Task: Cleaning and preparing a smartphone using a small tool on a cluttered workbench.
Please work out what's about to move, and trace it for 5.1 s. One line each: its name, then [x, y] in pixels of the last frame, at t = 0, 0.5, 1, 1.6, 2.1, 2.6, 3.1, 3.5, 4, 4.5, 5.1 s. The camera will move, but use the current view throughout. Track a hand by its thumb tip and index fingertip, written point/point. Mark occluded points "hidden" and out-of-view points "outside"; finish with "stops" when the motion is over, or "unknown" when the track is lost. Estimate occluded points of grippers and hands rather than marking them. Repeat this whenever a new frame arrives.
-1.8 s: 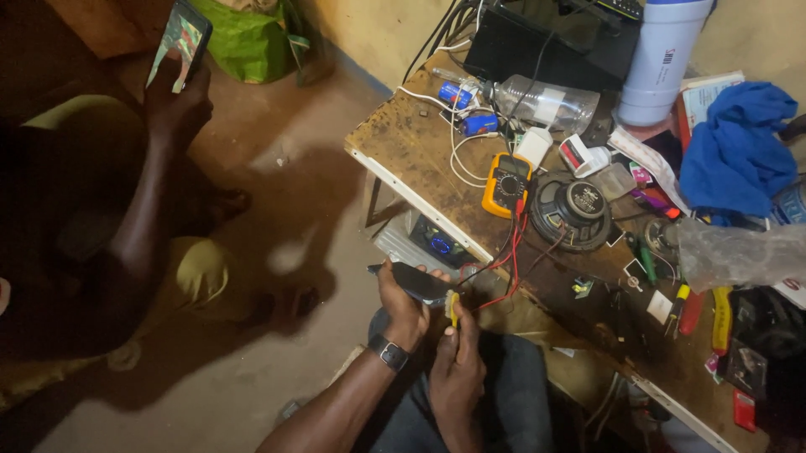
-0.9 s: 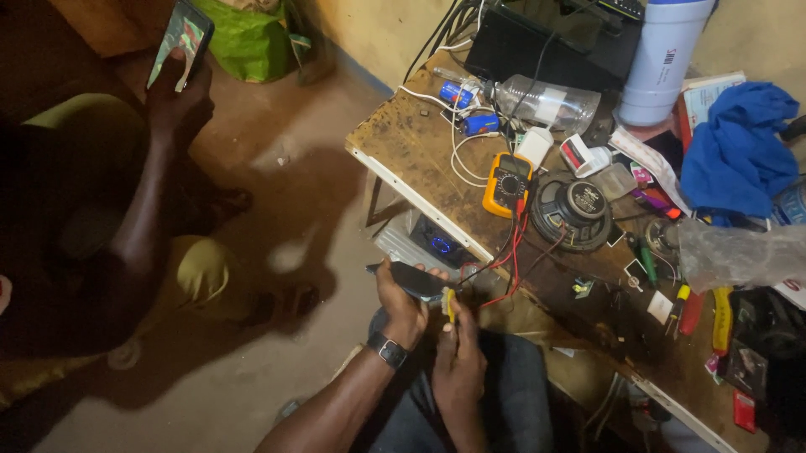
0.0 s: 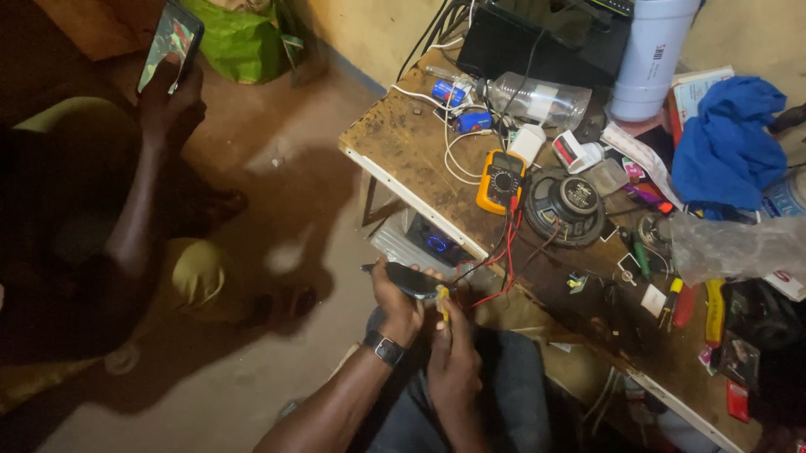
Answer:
black smartphone: [409, 279] [409, 279] [408, 277] [409, 280] [407, 277] [409, 279] [409, 278] [408, 280] [410, 277] [422, 284] [426, 285]
yellow toothbrush: [445, 312] [443, 312] [444, 301] [441, 305] [441, 300] [444, 304] [443, 315] [444, 314] [446, 299] [460, 336] [454, 342]
left hand: [380, 256]/[409, 265] [380, 259]/[404, 267] [379, 259]/[408, 267] [378, 259]/[411, 267] [379, 257]/[398, 265] [379, 257]/[407, 264] [379, 257]/[411, 265] [379, 258]/[407, 267] [380, 257]/[410, 265] [395, 259]/[424, 268] [397, 257]/[433, 265]
right hand: [444, 327]/[447, 300] [442, 327]/[442, 300] [444, 327]/[441, 301] [443, 330]/[443, 301] [442, 328]/[442, 301] [446, 327]/[443, 301] [444, 327]/[443, 301] [444, 327]/[443, 300] [447, 328]/[445, 303] [459, 339]/[460, 316] [454, 344]/[452, 320]

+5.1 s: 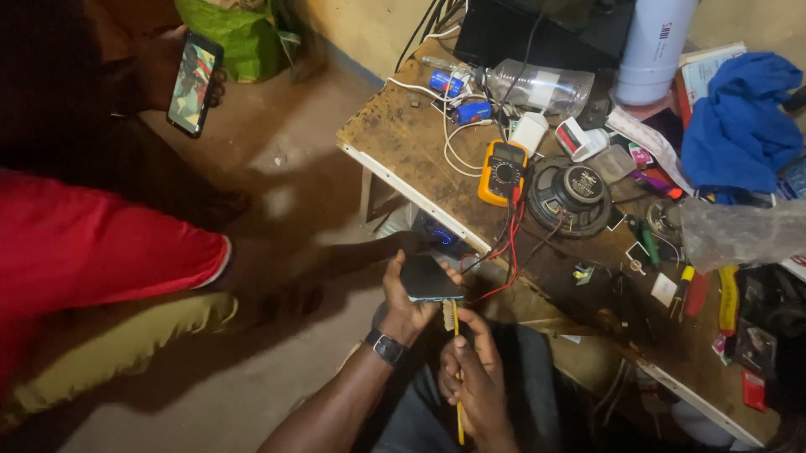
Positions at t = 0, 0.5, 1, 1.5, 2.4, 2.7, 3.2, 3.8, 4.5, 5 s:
left hand: [398, 252]/[434, 259] [396, 252]/[432, 262] [394, 253]/[424, 260] [393, 251]/[426, 260] [394, 248]/[429, 260] [393, 248]/[428, 260] [390, 248]/[423, 259] [387, 249]/[419, 258] stops

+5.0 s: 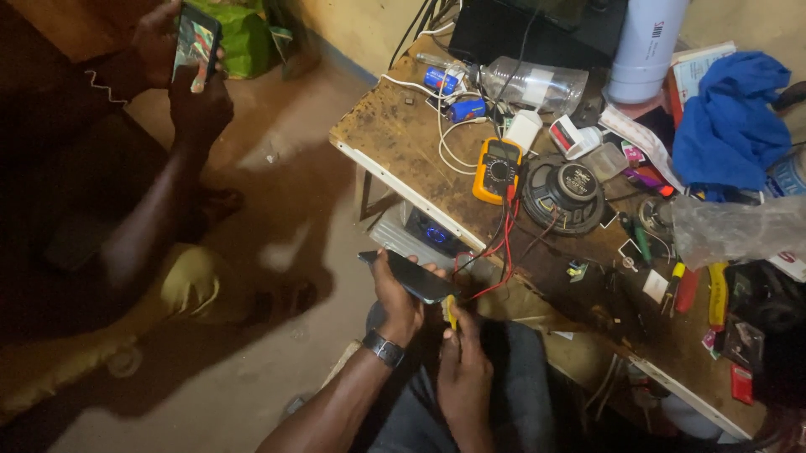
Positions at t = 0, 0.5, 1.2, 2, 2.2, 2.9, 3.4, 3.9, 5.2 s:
yellow toothbrush: [453, 322] [449, 324] [452, 319] [449, 306] [448, 323] [447, 328] [460, 307] [456, 335] [458, 331]
left hand: [380, 250]/[412, 261] [378, 250]/[411, 262] [378, 251]/[407, 261] [379, 251]/[410, 264] [376, 251]/[409, 262] [377, 252]/[408, 260] [384, 253]/[414, 261] [399, 252]/[426, 265] [394, 250]/[433, 263]

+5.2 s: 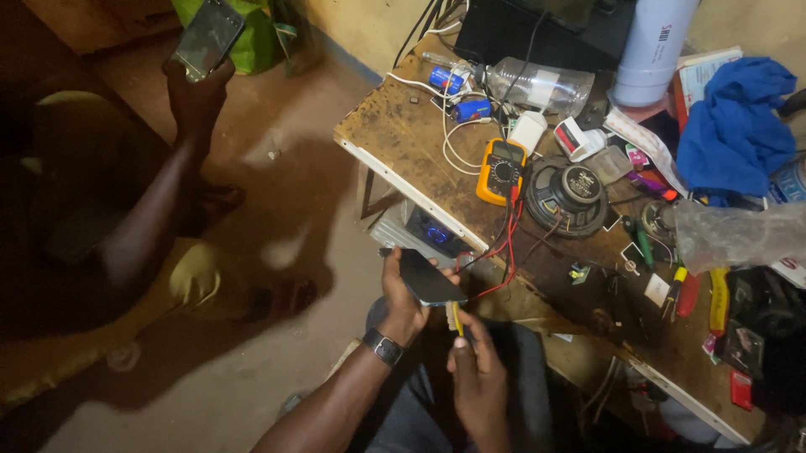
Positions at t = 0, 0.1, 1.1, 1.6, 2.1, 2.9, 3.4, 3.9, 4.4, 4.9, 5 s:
yellow toothbrush: [460, 331] [461, 331] [449, 326] [448, 319] [450, 317] [456, 332] stops
left hand: [396, 249]/[435, 262] [396, 249]/[432, 262] [391, 250]/[425, 263] [388, 251]/[412, 261] [385, 251]/[409, 259] [394, 252]/[420, 263] [404, 253]/[437, 264] [409, 251]/[449, 266] [410, 251]/[453, 267] [405, 250]/[438, 264] [401, 251]/[438, 263]
right hand: [463, 341]/[459, 314] [463, 340]/[460, 314] [448, 335]/[452, 308] [448, 330]/[449, 303] [451, 335]/[452, 306] [456, 334]/[454, 310] stops

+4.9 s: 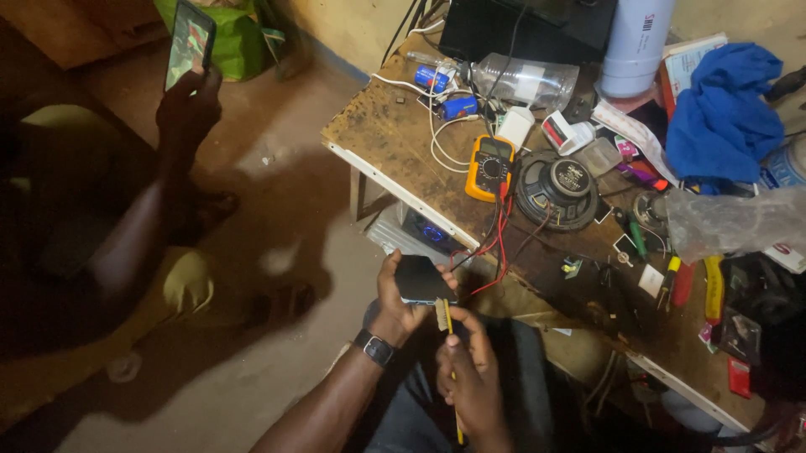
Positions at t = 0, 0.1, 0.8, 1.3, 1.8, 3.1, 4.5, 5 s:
yellow toothbrush: [450, 331] [448, 330] [455, 325] [447, 317] [460, 329] [451, 326] [461, 330] [474, 329]
left hand: [397, 250]/[430, 263] [393, 251]/[431, 262] [381, 249]/[418, 259] [380, 250]/[417, 260] [383, 248]/[416, 258] [385, 248]/[413, 255] [382, 254]/[413, 260] [380, 256]/[417, 263]
right hand: [450, 336]/[446, 313] [449, 335]/[445, 312] [457, 336]/[454, 307] [449, 335]/[447, 307] [456, 334]/[460, 310] [452, 343]/[450, 315] [460, 340]/[446, 314] [467, 340]/[453, 316]

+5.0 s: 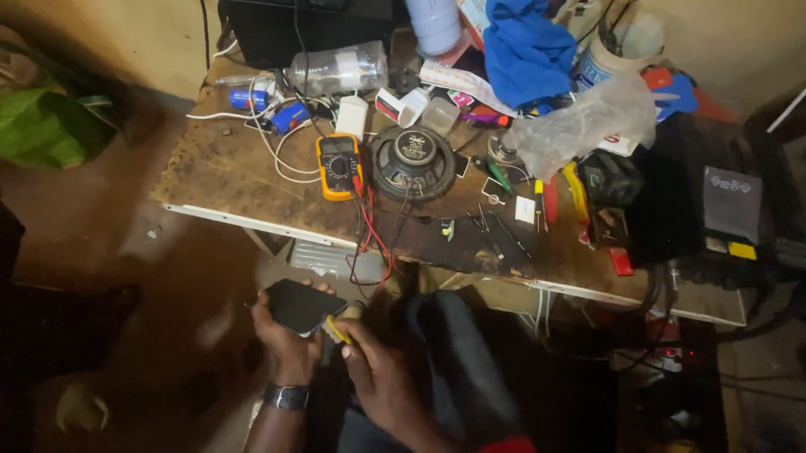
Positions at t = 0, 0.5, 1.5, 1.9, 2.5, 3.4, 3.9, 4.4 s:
black smartphone: [300, 306] [302, 306] [326, 311] [363, 330] [395, 354] [402, 353] [484, 364] [611, 389]
yellow toothbrush: [343, 337] [346, 339] [489, 189] [505, 197] stops
left hand: [262, 295]/[306, 283] [265, 295]/[308, 285] [292, 284]/[326, 282] [332, 298]/[371, 299] [374, 317]/[410, 324] [378, 316]/[421, 334] [470, 320]/[501, 328] [608, 333]/[637, 373]
right hand: [348, 348]/[333, 328] [354, 348]/[340, 327] [506, 228]/[486, 206] [472, 312]/[459, 299] [441, 390]/[429, 379] [431, 420]/[430, 398] [547, 386]/[530, 373] [656, 413]/[635, 402]

